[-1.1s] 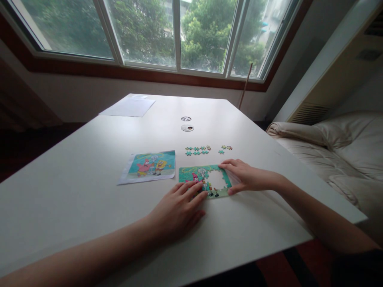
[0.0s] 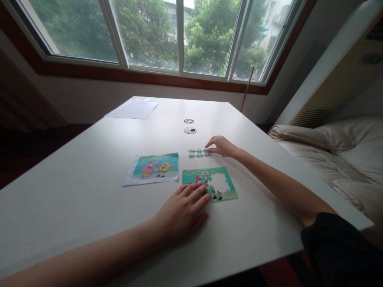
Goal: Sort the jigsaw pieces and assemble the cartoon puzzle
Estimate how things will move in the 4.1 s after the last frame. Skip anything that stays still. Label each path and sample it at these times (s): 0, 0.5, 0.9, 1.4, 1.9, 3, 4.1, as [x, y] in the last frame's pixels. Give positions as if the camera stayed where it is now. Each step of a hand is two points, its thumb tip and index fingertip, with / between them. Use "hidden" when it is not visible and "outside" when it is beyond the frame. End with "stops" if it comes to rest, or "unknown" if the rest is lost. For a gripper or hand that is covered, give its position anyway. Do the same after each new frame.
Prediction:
teal jigsaw piece: [206, 151] [206, 156] [209, 179] [213, 177] hidden hidden hidden
yellow patterned jigsaw piece: [212, 151] [212, 151] [212, 151] [212, 151] [212, 151] [212, 150] [214, 181]
right hand: [207, 151]/[205, 149] [208, 159]/[208, 157] [211, 180]/[210, 180] [217, 177]/[217, 179] [227, 193]/[216, 174] [212, 153]/[209, 150] [215, 182]/[214, 180]

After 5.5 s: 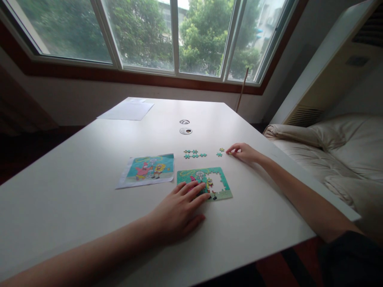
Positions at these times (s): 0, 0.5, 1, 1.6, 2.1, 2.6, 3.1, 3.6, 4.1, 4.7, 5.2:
yellow and brown jigsaw piece: [228, 151] [230, 157] [219, 172] [211, 189] [212, 190] [212, 190] [212, 190] [212, 190] hidden hidden hidden
yellow and green jigsaw piece: [221, 150] [221, 150] [221, 150] [221, 150] [221, 150] [222, 149] [229, 155] [227, 161] [213, 180] stops
left hand: [202, 217]/[212, 197] [202, 217]/[212, 197] [202, 218]/[212, 206] [201, 217]/[212, 206] [201, 218]/[212, 206] [202, 217]/[212, 205] [201, 216]/[209, 202] [203, 219]/[214, 196] stops
right hand: [232, 154]/[226, 153] [233, 159]/[232, 156] [221, 173]/[220, 171] [213, 189]/[212, 188] [214, 182]/[214, 182] [222, 149]/[224, 149] [233, 156]/[227, 155] [228, 162]/[228, 160] [215, 180]/[213, 180] [217, 170]/[215, 169] [222, 158]/[220, 155]

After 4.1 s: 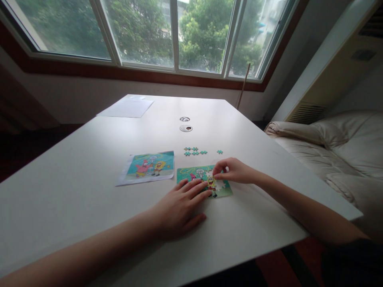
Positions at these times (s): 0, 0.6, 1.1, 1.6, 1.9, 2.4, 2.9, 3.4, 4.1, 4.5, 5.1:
teal jigsaw piece: [220, 151] [220, 151] [220, 153] [210, 169] [209, 172] [209, 173] hidden hidden hidden hidden hidden
teal jigsaw piece: [203, 152] [203, 152] [203, 152] [203, 152] [203, 152] [203, 152] [203, 152] [203, 153] [218, 163] [217, 165] [213, 170]
right hand: [216, 178]/[214, 177] [218, 168]/[215, 167] [222, 156]/[221, 153] [211, 169]/[210, 169] [210, 172]/[209, 171] [210, 173]/[209, 173] [213, 158]/[209, 157] [205, 156]/[205, 154] [220, 165]/[217, 161] [220, 166]/[220, 163] [213, 169]/[213, 170]

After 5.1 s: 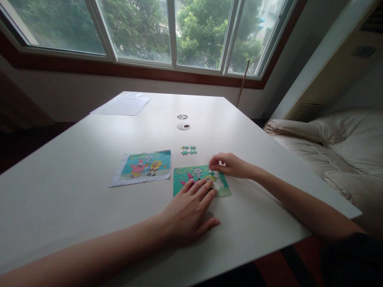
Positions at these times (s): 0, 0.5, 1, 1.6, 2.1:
teal jigsaw piece: [211, 170] [209, 169] [210, 170] [213, 172] [218, 175]
right hand: [211, 169]/[211, 169] [211, 169]/[210, 169] [212, 171]/[210, 170] [215, 174]/[214, 172] [219, 180]/[217, 175]

